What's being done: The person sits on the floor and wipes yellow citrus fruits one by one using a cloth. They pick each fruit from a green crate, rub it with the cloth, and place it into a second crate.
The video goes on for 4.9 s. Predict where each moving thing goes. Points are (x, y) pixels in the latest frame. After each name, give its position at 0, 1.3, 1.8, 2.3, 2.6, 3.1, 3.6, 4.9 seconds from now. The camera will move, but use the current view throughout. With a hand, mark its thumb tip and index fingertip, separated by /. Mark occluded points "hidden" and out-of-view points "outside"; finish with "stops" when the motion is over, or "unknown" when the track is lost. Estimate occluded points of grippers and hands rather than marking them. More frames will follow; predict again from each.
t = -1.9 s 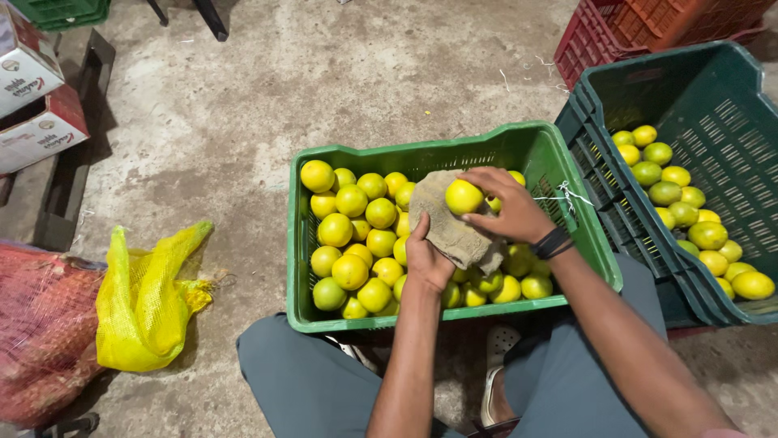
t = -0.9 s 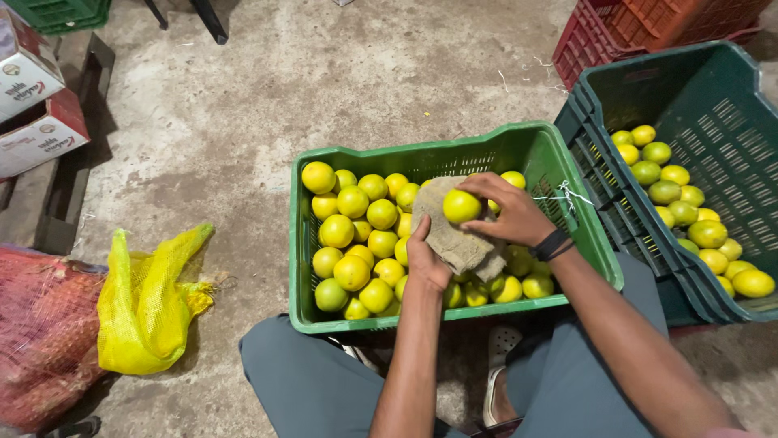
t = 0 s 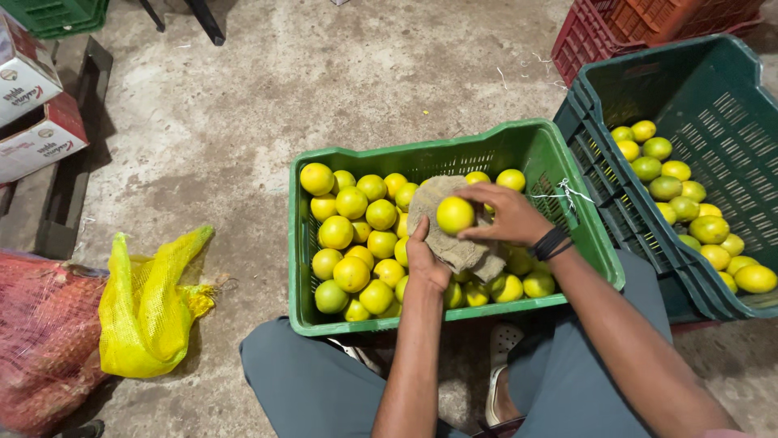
yellow citrus fruit: (455, 215) (459, 217) (453, 225) (456, 226) (469, 209) (463, 198) (467, 223) (452, 226)
right hand: (460, 237)/(456, 193) (459, 238)/(458, 197) (456, 248)/(450, 209) (453, 248)/(440, 204) (466, 232)/(454, 183) (460, 213)/(465, 182) (455, 248)/(458, 206) (455, 245)/(441, 207)

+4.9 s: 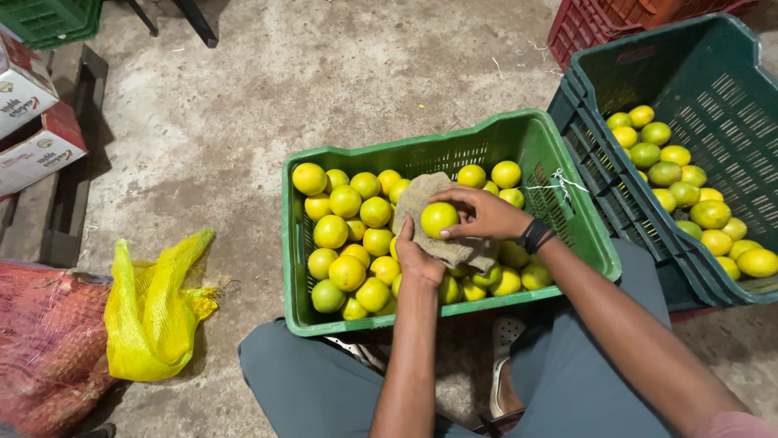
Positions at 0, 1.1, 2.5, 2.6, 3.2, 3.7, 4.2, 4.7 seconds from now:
yellow citrus fruit: (439, 220) (689, 198) stops
yellow citrus fruit: hidden hidden (443, 216) (439, 221) (438, 199) (439, 203) (435, 200) (435, 206)
left hand: (409, 217)/(430, 202) (400, 215)/(412, 199) (414, 213)/(428, 196) (413, 212)/(430, 197) (413, 215)/(428, 198) (409, 214)/(422, 197) (404, 214)/(416, 197) (411, 215)/(426, 200)
right hand: (443, 238)/(429, 202) (500, 249)/(514, 231) (448, 236)/(435, 200) (449, 232)/(433, 196) (436, 221)/(430, 189) (440, 226)/(437, 186) (442, 218)/(440, 181) (441, 226)/(438, 187)

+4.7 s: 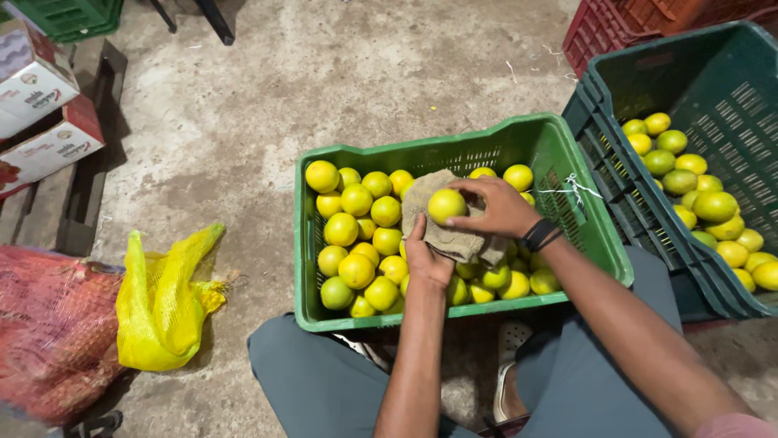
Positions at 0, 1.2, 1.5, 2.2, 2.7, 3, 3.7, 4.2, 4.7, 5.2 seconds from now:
yellow citrus fruit: (446, 207) (448, 220) (458, 198) (451, 226) (449, 222) (457, 193) (452, 229) (452, 222) (460, 216) (457, 204)
right hand: (452, 227)/(450, 188) (455, 238)/(440, 198) (451, 221)/(470, 184) (455, 241)/(447, 209) (459, 229)/(447, 205) (458, 214)/(460, 177) (452, 247)/(439, 213) (454, 240)/(444, 202) (459, 237)/(449, 200) (454, 229)/(448, 189)

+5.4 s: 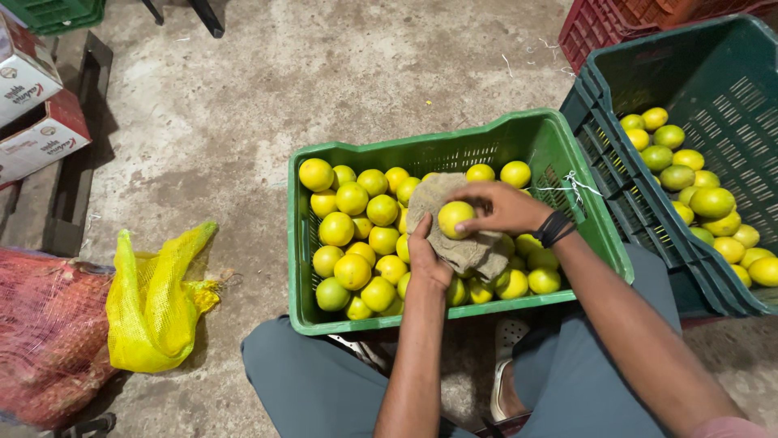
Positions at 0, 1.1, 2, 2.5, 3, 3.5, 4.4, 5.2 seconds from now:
right hand: (459, 231)/(448, 199) (449, 230)/(443, 190) (450, 237)/(437, 199) (453, 224)/(455, 180) (451, 238)/(441, 199) (450, 238)/(438, 200) (450, 240)/(439, 204) (451, 226)/(448, 182)

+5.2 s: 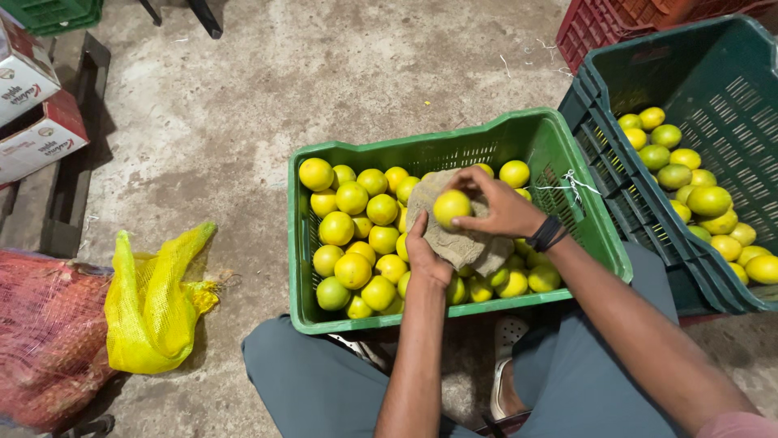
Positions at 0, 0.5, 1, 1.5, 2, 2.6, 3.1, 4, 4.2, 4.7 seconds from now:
grey-beige wiping cloth: (452, 229) (450, 228) (454, 229) (455, 229) (456, 220) (447, 214) (438, 213) (439, 212) (442, 210) (441, 219)
yellow citrus fruit: (452, 208) (457, 215) (458, 207) (458, 205) (498, 145) (701, 225) hidden hidden hidden hidden
yellow citrus fruit: hidden hidden hidden hidden hidden hidden hidden hidden (516, 182) (447, 214)
left hand: (423, 212)/(444, 200) (420, 214)/(436, 197) (422, 212)/(440, 199) (424, 212)/(441, 200) (425, 212)/(443, 200) (413, 213)/(428, 198) (403, 215)/(418, 197) (406, 212)/(419, 195) (406, 212)/(420, 194) (416, 217)/(430, 198)
right hand: (453, 226)/(450, 182) (456, 229)/(448, 192) (454, 227)/(447, 189) (454, 227)/(457, 188) (497, 160)/(507, 127) (498, 211)/(504, 184) (485, 262)/(487, 252) (490, 248)/(488, 228) (493, 204)/(497, 177) (456, 229)/(442, 199)

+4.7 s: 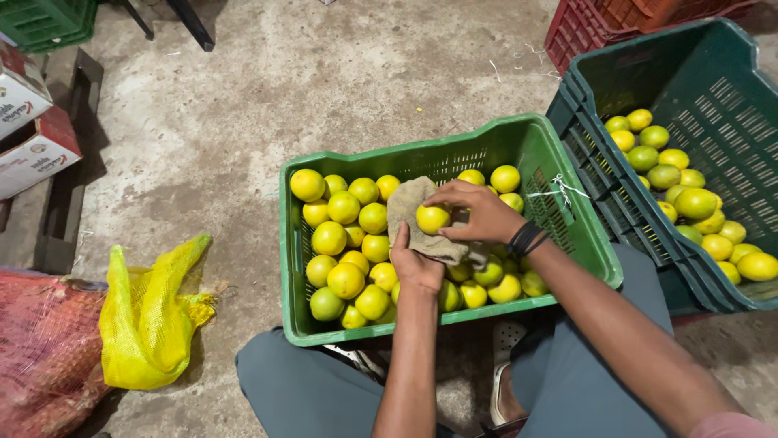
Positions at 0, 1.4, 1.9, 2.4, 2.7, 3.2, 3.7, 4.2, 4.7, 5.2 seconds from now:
grey-beige wiping cloth: (428, 223) (422, 214) (423, 213) (422, 211) stops
yellow citrus fruit: (433, 218) (437, 199) (439, 196) (435, 202) (430, 226) (426, 215) (425, 218) (424, 222) (424, 230) (424, 222)
right hand: (442, 232)/(428, 203) (436, 211)/(437, 179) (437, 209)/(439, 173) (433, 221)/(430, 180) (436, 239)/(424, 201) (435, 232)/(429, 189) (432, 233)/(423, 193) (434, 226)/(422, 196) (432, 234)/(421, 206) (435, 233)/(422, 197)

